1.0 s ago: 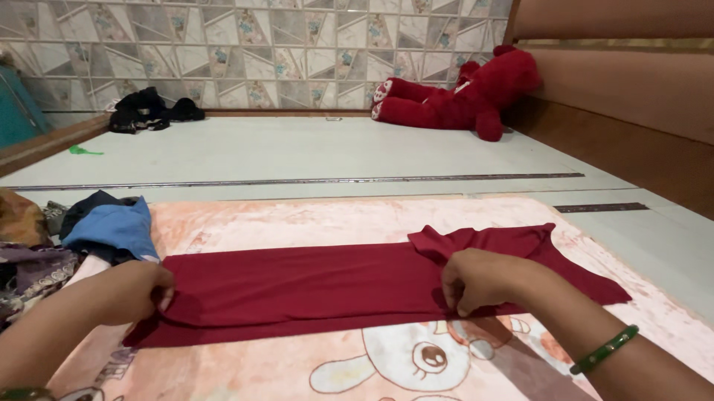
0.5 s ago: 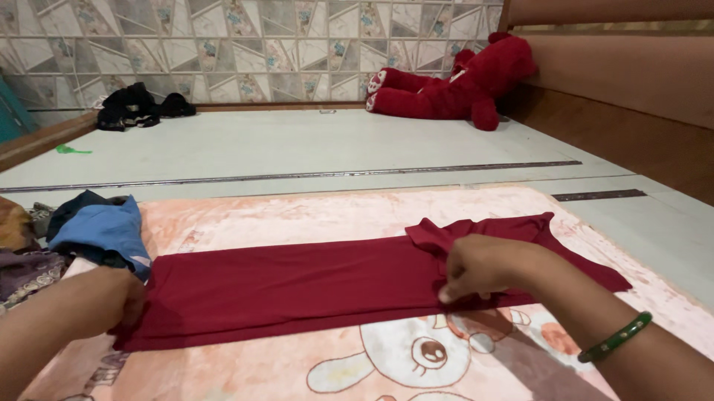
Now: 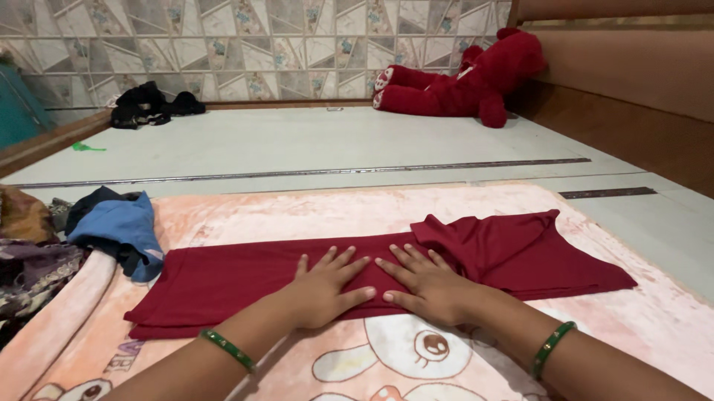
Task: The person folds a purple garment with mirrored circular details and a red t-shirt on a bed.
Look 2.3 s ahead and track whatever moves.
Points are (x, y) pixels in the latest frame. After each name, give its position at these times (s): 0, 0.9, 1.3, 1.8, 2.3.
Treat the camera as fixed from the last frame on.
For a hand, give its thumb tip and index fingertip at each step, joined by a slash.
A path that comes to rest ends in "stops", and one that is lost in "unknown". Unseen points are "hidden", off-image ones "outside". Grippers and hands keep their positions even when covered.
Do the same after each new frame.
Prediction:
red t-shirt: (379, 276) (358, 279) (353, 267) (345, 272) (358, 267)
left hand: (368, 293)/(363, 256) (262, 259)/(251, 241) (446, 235)/(422, 229) (561, 261)/(576, 254) (484, 248)/(469, 225)
right hand: (386, 297)/(381, 259) (445, 240)/(441, 235) (542, 226)/(539, 231) (551, 205)/(542, 225) (571, 224)/(557, 213)

